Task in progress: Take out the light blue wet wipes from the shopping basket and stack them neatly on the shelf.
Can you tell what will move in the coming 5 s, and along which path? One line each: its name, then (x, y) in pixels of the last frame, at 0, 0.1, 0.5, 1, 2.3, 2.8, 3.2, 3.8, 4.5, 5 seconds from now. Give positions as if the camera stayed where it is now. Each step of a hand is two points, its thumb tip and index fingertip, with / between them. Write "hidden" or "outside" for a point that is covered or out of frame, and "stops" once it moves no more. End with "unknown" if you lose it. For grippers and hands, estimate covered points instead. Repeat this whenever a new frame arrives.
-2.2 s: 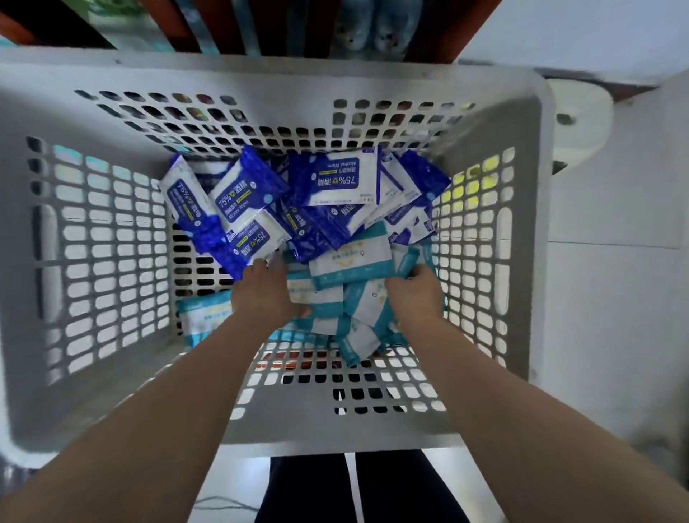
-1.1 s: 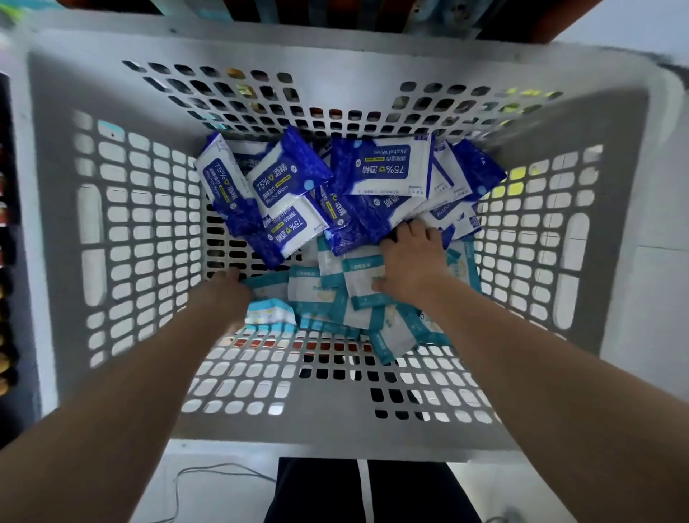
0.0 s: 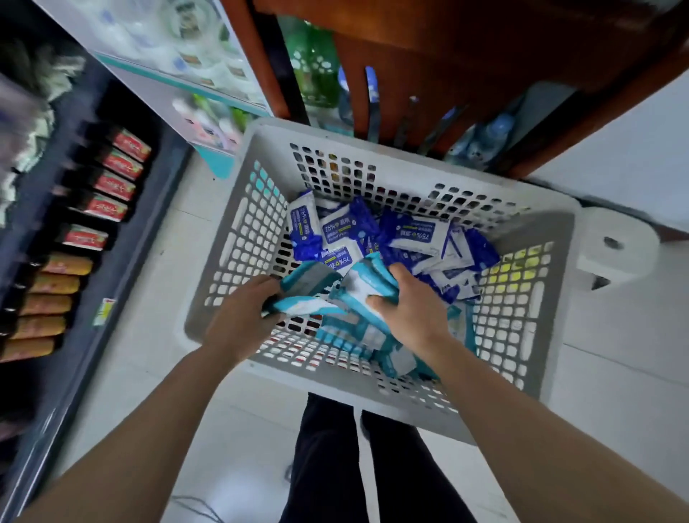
light blue wet wipe packs: (305, 291) (304, 288) (226, 257) outside hidden hidden outside hidden hidden hidden
light blue wet wipe packs: (368, 286) (367, 282) (317, 248) outside hidden hidden outside outside outside outside
left hand: (284, 315)/(283, 302) (285, 316)/(285, 298) (233, 283)/(206, 256) outside unknown
right hand: (371, 290)/(386, 266) (368, 285)/(387, 261) (302, 243)/(327, 228) outside unknown

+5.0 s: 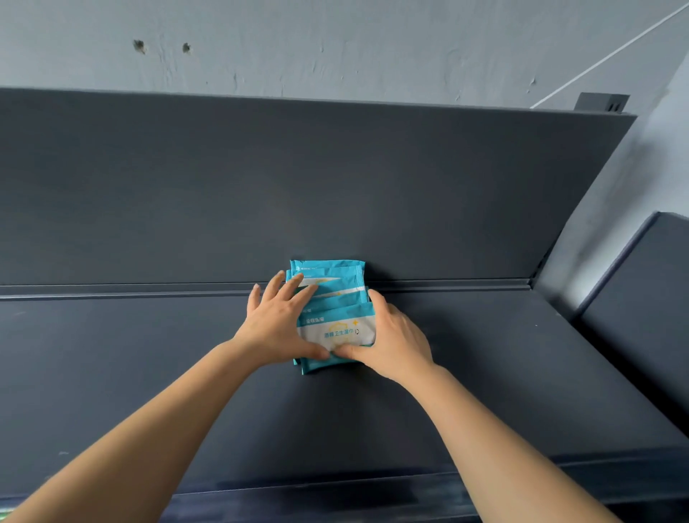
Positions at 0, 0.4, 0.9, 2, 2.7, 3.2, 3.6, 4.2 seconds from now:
light blue wet wipe packs: (334, 293) (334, 299) (297, 318) hidden hidden hidden hidden hidden
light blue wet wipe packs: (337, 332) (343, 343) (318, 346) hidden hidden hidden hidden hidden
left hand: (331, 350)/(316, 277) (341, 345)/(341, 288) (392, 417)/(404, 381) unknown
right hand: (332, 348)/(366, 291) (372, 344)/(401, 303) (478, 491)/(515, 456) unknown

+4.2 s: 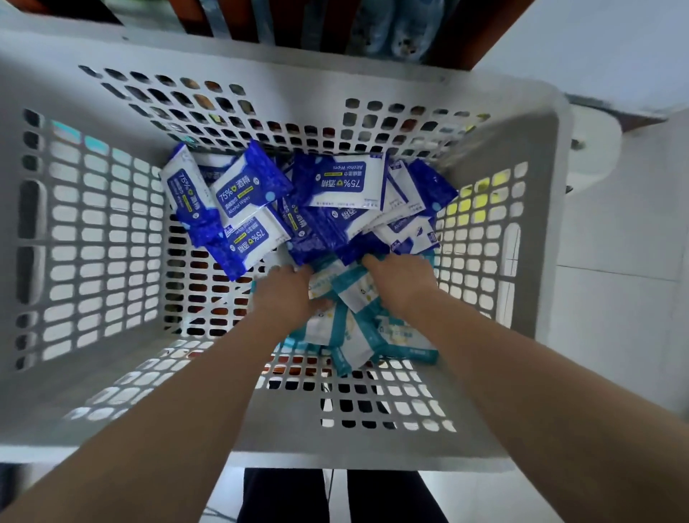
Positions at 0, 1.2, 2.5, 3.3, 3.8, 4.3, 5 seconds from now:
light blue wet wipe packs: (318, 315) (286, 304) (290, 308) (249, 318) outside hidden hidden
light blue wet wipe packs: (361, 288) (372, 282) (372, 289) (321, 265) (11, 286) hidden hidden
left hand: (331, 298)/(308, 271) (340, 319)/(353, 300) (278, 316)/(275, 285) (254, 318)/(236, 320) outside unknown
right hand: (389, 288)/(368, 253) (361, 267)/(381, 264) (369, 286)/(380, 275) (325, 284)/(342, 263) outside/(25, 243) unknown

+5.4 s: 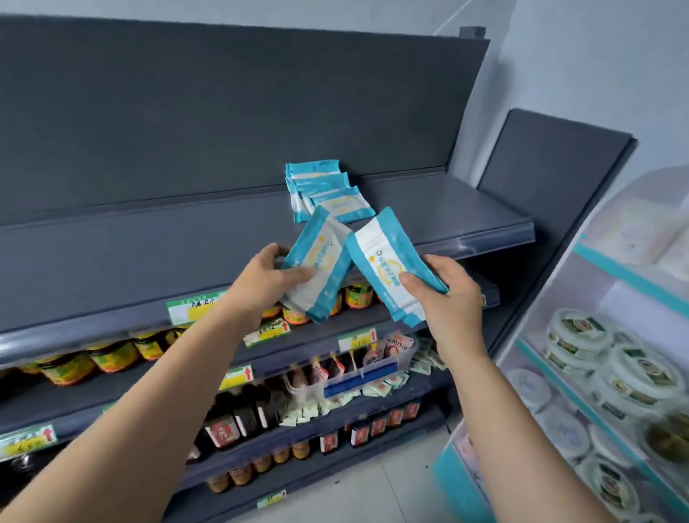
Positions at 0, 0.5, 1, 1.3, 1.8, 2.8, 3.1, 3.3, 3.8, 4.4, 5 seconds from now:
light blue wet wipe packs: (320, 262) (327, 216) (336, 229) (335, 191) (326, 193) (329, 212) (329, 212) hidden hidden hidden hidden
light blue wet wipe packs: (392, 265) (376, 198) (345, 215) (341, 216) (331, 218) (349, 227) (349, 227) (349, 227) hidden hidden hidden
left hand: (313, 270)/(303, 259) (332, 208)/(325, 196) (332, 180)/(311, 187) (336, 230)/(311, 189) (329, 237)/(284, 195) (396, 267)/(403, 256) (475, 354)/(486, 338) (545, 467)/(563, 454) outside outside outside
right hand: (401, 274)/(414, 258) (388, 196)/(398, 187) (351, 203)/(354, 194) (354, 227)/(355, 181) (346, 236)/(360, 182) (475, 322)/(492, 296) (585, 458)/(609, 428) outside outside unknown

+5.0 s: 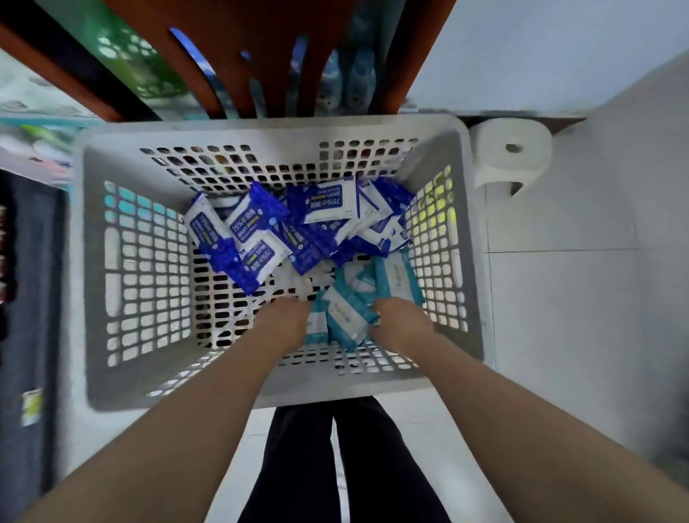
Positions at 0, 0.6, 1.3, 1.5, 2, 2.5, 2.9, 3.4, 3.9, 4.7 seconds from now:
light blue wet wipe packs: (348, 314) (343, 299) (344, 287) (354, 277) (360, 264) (366, 273) (401, 339) (381, 338) (379, 342) (375, 343)
light blue wet wipe packs: (397, 278) (397, 278) (397, 278) (397, 278) (397, 278) (400, 280) (401, 282) (397, 292) (411, 275) (311, 317)
left hand: (303, 329)/(308, 312) (294, 317)/(294, 302) (317, 304)/(326, 289) (314, 306)/(323, 287) (334, 296)/(336, 262) (356, 243)/(369, 254) (394, 264)/(408, 263) (379, 276)/(409, 266) (408, 277)/(405, 266) (305, 307)/(305, 297)
right hand: (367, 326)/(374, 316) (363, 308)/(362, 298) (355, 307)/(356, 297) (368, 295)/(372, 287) (333, 281)/(336, 292) (347, 278)/(363, 268) (380, 315)/(404, 310) (398, 345)/(394, 331) (396, 346)/(386, 330) (387, 344)/(377, 327)

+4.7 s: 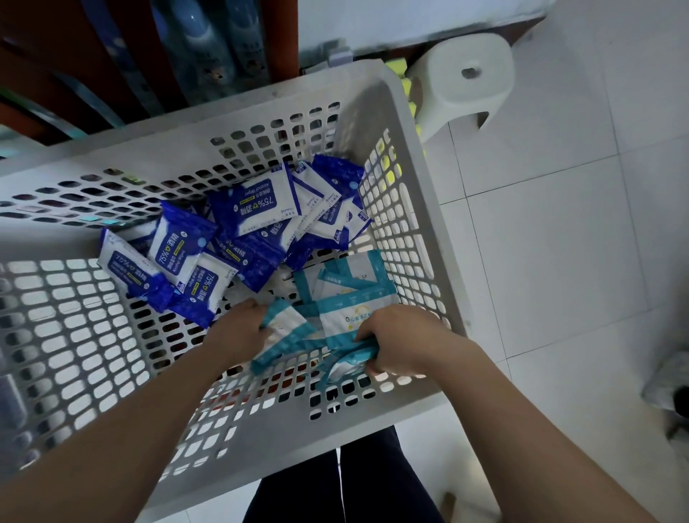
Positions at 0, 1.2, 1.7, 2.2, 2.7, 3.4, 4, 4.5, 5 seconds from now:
light blue wet wipe packs: (350, 362) (330, 317) (252, 321) outside hidden hidden hidden hidden hidden
light blue wet wipe packs: (282, 332) (261, 339) (104, 427) hidden hidden hidden hidden hidden hidden
left hand: (271, 325)/(270, 312) (255, 338)/(254, 321) (167, 394)/(182, 356) outside unknown
right hand: (364, 362)/(350, 340) (329, 328)/(336, 310) (256, 318)/(263, 304) outside unknown

